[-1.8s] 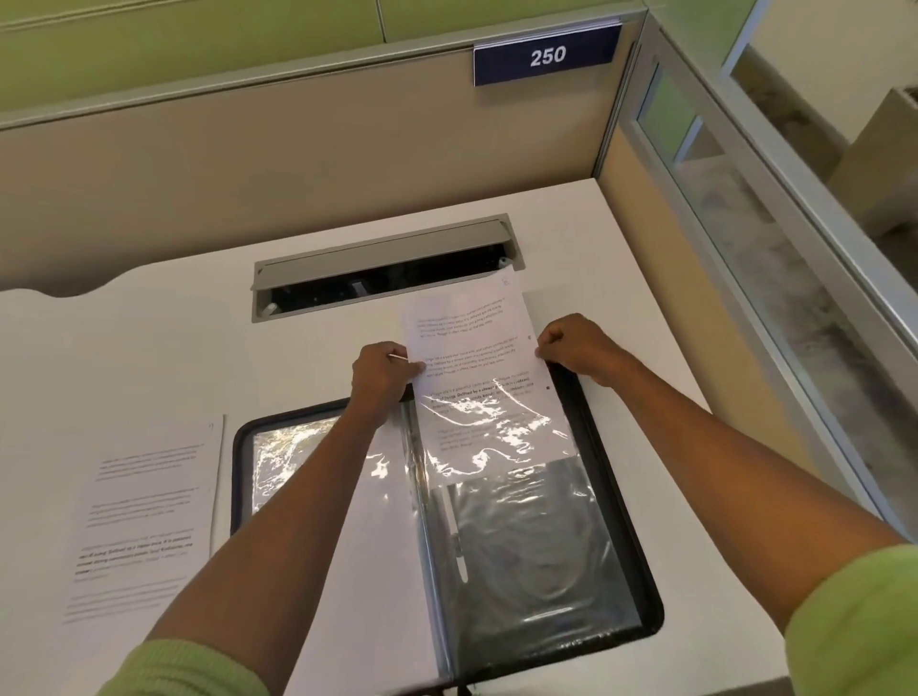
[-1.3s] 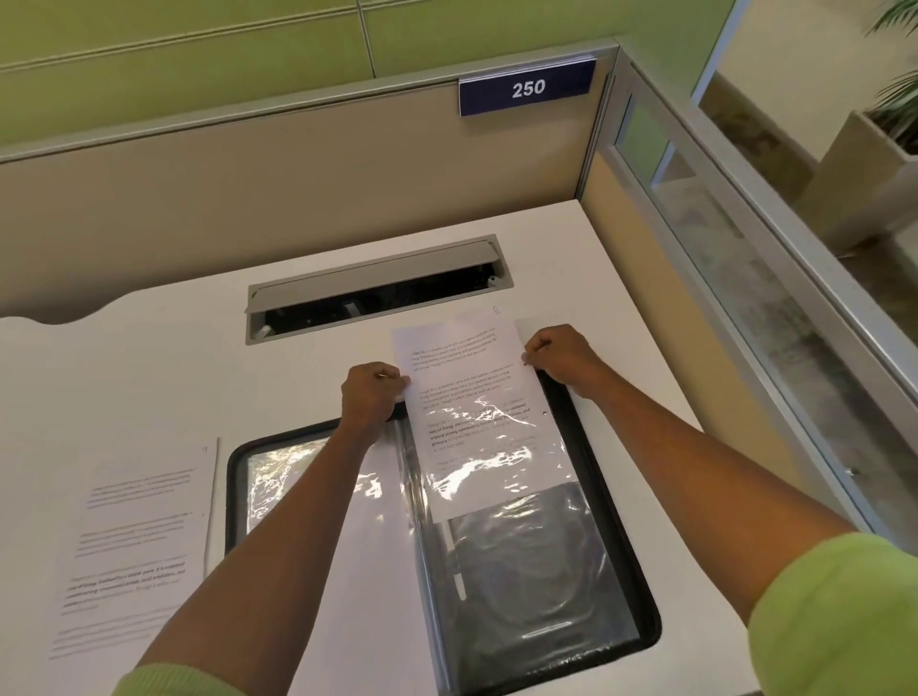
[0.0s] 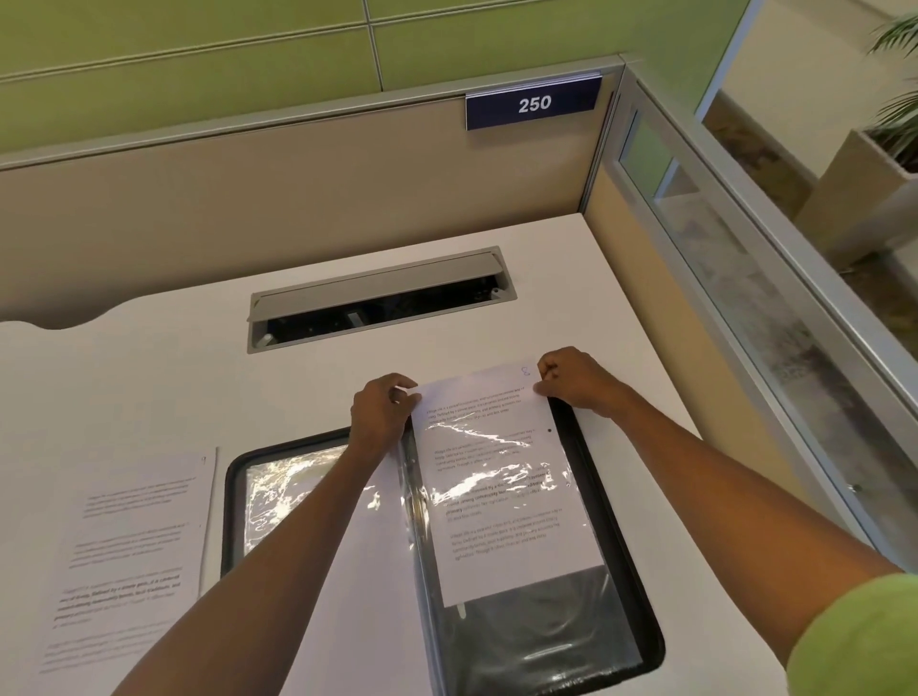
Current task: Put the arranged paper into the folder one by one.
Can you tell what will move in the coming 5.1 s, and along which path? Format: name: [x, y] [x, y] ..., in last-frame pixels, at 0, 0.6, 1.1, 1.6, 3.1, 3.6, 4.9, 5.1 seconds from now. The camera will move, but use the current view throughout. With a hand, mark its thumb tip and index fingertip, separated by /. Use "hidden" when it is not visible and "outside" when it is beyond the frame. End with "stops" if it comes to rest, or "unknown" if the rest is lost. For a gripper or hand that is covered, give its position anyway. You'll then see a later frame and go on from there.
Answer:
printed paper sheet: [502, 481] [509, 496] [509, 497] [511, 504] [516, 516] [516, 536] [519, 553] [519, 553]
left hand: [417, 396]/[414, 391] [422, 405]/[423, 407] [421, 401]/[420, 401] [420, 408]/[421, 405] [466, 422]/[460, 410] [473, 427]/[466, 421] [490, 538]/[497, 496] [496, 538]/[497, 493]
right hand: [539, 392]/[549, 389] [531, 392]/[554, 391] [525, 387]/[552, 389] [533, 398]/[556, 399] [526, 409]/[524, 391] [532, 417]/[531, 406] [496, 611]/[506, 554] [539, 640]/[559, 584]

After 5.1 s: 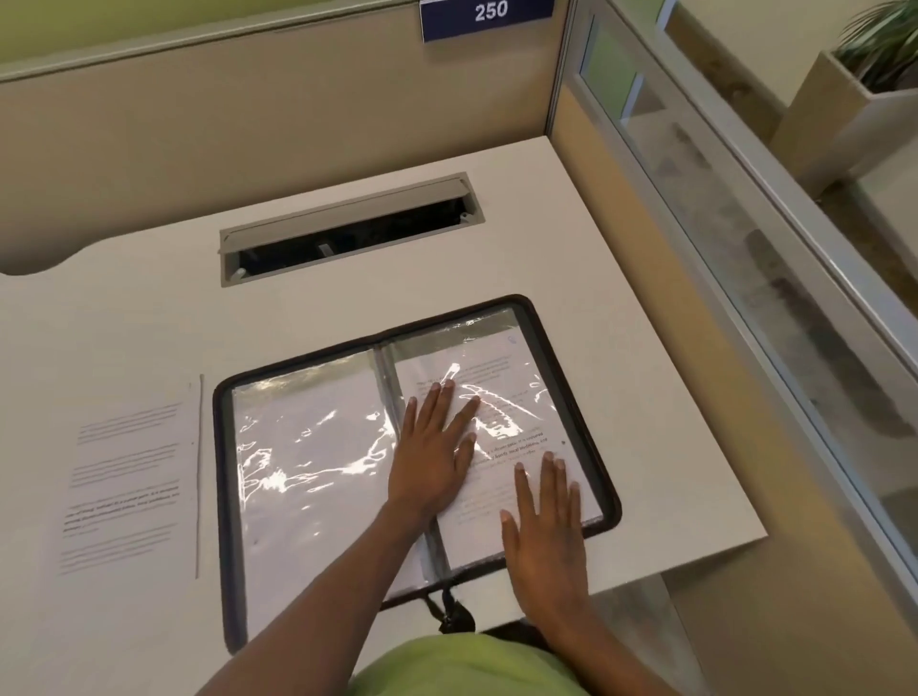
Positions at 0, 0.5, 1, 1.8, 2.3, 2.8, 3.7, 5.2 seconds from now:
printed paper sheet: [492, 443] [483, 446] [401, 442] [323, 501] [325, 491] stops
printed paper sheet: [123, 491] [123, 491] [123, 491] [123, 491] [123, 491] [123, 491] [142, 482] [514, 399]
left hand: [471, 432]/[470, 394] [469, 430]/[469, 393] [363, 403]/[369, 403] [302, 481]/[284, 437] [196, 487]/[177, 446] [70, 520]/[55, 485] [33, 511]/[13, 492] [410, 370]/[410, 340]
right hand: [511, 512]/[528, 466] [518, 530]/[541, 476] [436, 566]/[419, 513] [344, 509]/[356, 455] [244, 513]/[258, 458] [167, 502]/[199, 451] [180, 469]/[169, 457] [545, 377]/[541, 361]

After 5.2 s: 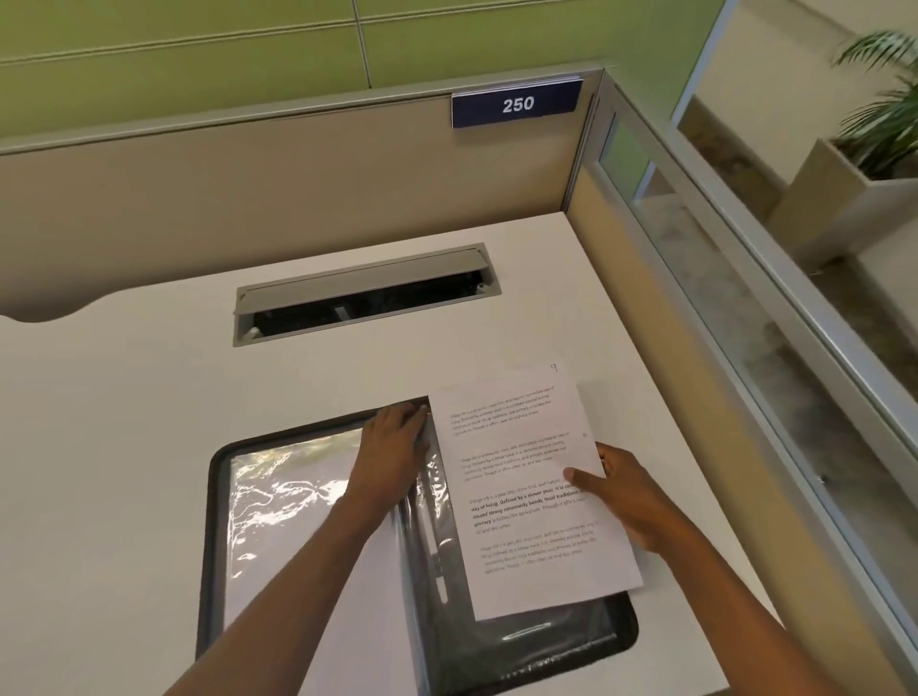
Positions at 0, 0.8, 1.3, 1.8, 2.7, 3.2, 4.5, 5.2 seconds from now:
printed paper sheet: [528, 488] [577, 407] [494, 281] [427, 308] [438, 358] [457, 369] [466, 420] [475, 445]
left hand: [420, 447]/[421, 414] [428, 421]/[428, 423] [429, 421]/[428, 430] [424, 417]/[427, 417] [509, 403]/[512, 403] [502, 379]/[499, 373] [395, 385]/[390, 386] [405, 383]/[396, 382]
right hand: [563, 471]/[558, 450] [614, 406]/[613, 386] [537, 286]/[533, 265] [457, 296]/[453, 279] [480, 338]/[471, 339] [500, 369]/[494, 361] [510, 366]/[513, 369] [515, 375]/[533, 374]

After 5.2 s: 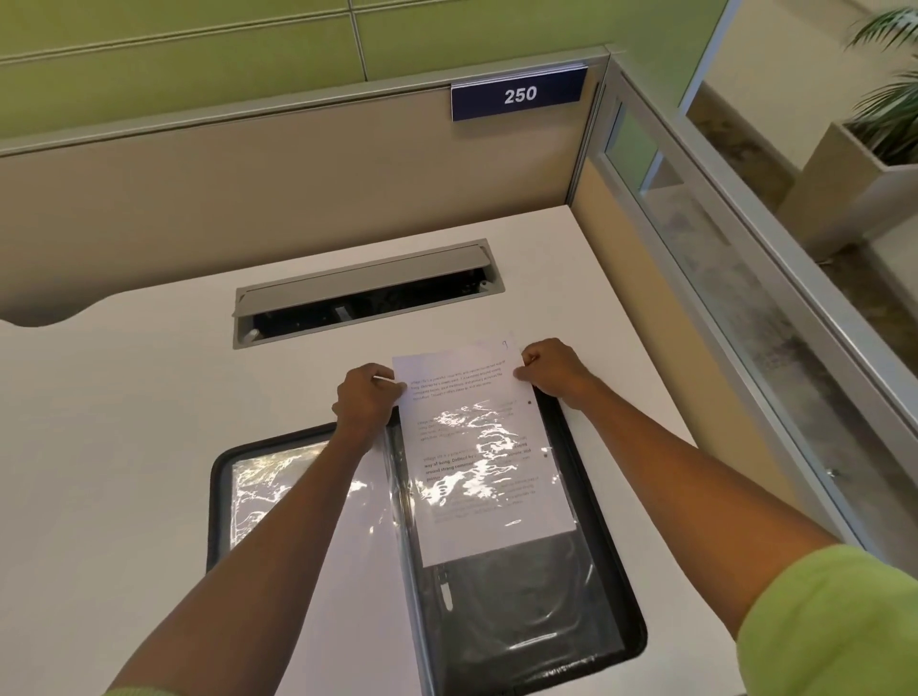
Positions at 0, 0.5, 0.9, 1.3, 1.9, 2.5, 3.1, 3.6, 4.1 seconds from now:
printed paper sheet: [479, 448] [487, 463] [493, 489] [497, 509] [500, 513] [503, 522] stops
left hand: [407, 386]/[397, 385] [399, 373]/[408, 377] [410, 391]/[411, 397] [418, 407]/[413, 411] [429, 419]/[425, 412] [429, 414]/[433, 415] [437, 422]/[442, 425] [431, 418]/[442, 424] [438, 441]/[441, 414]
right hand: [520, 376]/[538, 376] [514, 362]/[522, 362] [511, 372]/[511, 370] [514, 394]/[514, 385] [522, 399]/[515, 387] [528, 398]/[524, 399] [521, 412]/[517, 407] [522, 403]/[520, 406] [525, 403]/[523, 389]

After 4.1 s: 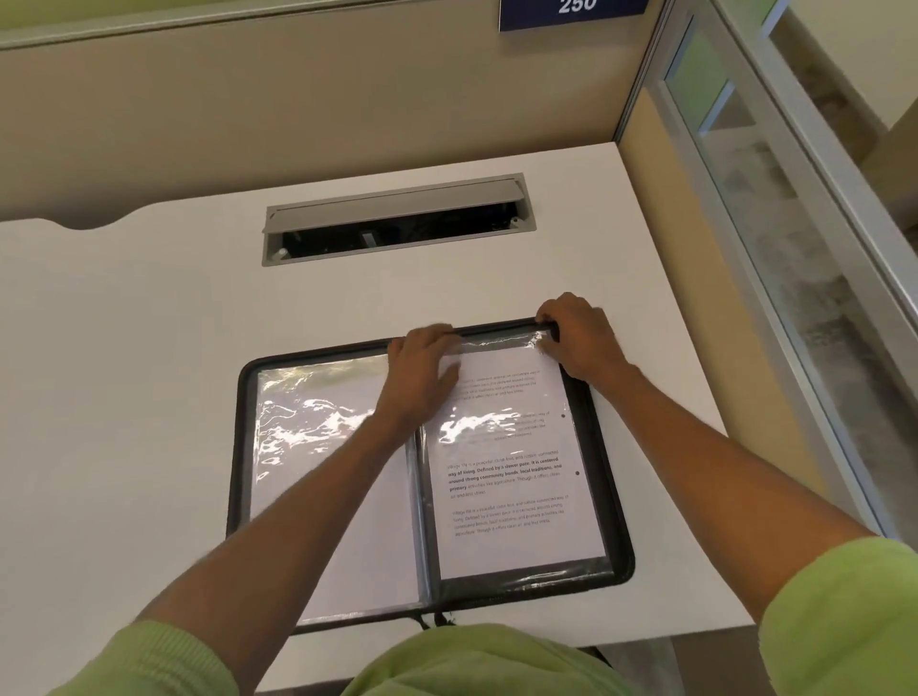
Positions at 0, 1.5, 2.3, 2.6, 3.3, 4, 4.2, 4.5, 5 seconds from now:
printed paper sheet: [509, 456] [442, 475] [320, 499] [332, 493] [330, 493] [314, 503] [331, 487] hidden hidden
left hand: [453, 369]/[459, 345] [419, 406]/[411, 375] [267, 438]/[250, 449] [266, 443]/[249, 436] [255, 437]/[247, 444] [261, 420]/[240, 423] [300, 396]/[291, 383] [360, 386]/[368, 366] [464, 463]/[449, 416]
right hand: [543, 343]/[543, 328] [466, 542]/[469, 538] [260, 581]/[265, 568] [261, 573]/[291, 530] [295, 558]/[329, 499] [220, 505]/[269, 464] [305, 478]/[318, 442] [459, 448]/[459, 435] [542, 450]/[551, 425]

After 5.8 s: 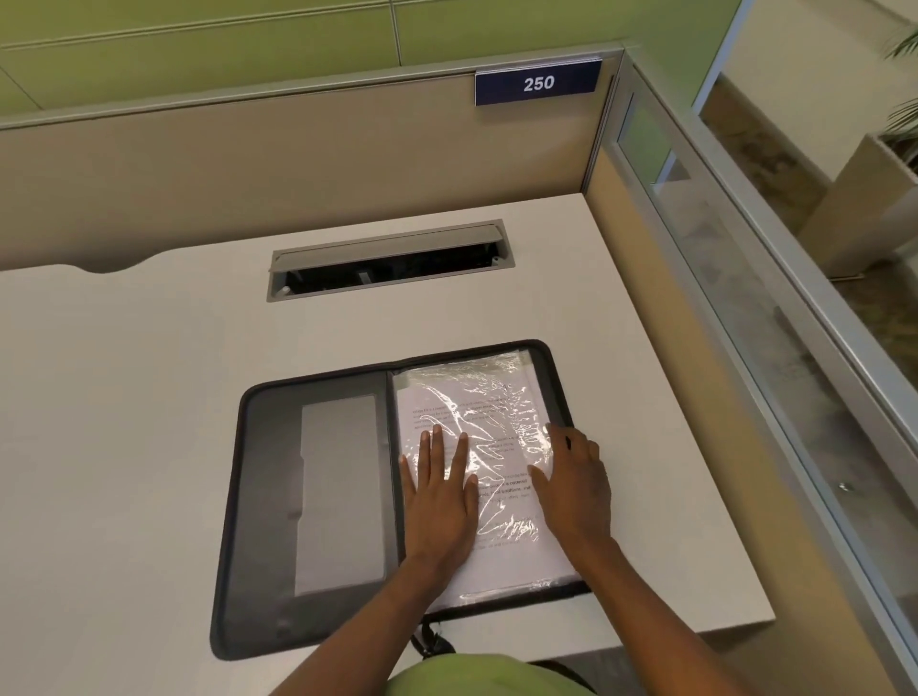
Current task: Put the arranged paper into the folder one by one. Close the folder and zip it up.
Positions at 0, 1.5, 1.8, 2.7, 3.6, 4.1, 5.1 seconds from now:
zippered document folder: [406, 488] [250, 476] [250, 477] [233, 481] [180, 482] [157, 486] [349, 453]
left hand: [472, 474]/[460, 435] [297, 463]/[288, 422] [300, 466]/[287, 422] [118, 484]/[74, 455] [33, 415]/[53, 433] [43, 356]/[104, 372] [312, 452]/[298, 413]
right hand: [531, 471]/[550, 430] [397, 463]/[400, 426] [395, 461]/[398, 425] [155, 529]/[160, 472] [16, 487]/[73, 425] [40, 438]/[62, 378] [398, 439]/[402, 410]

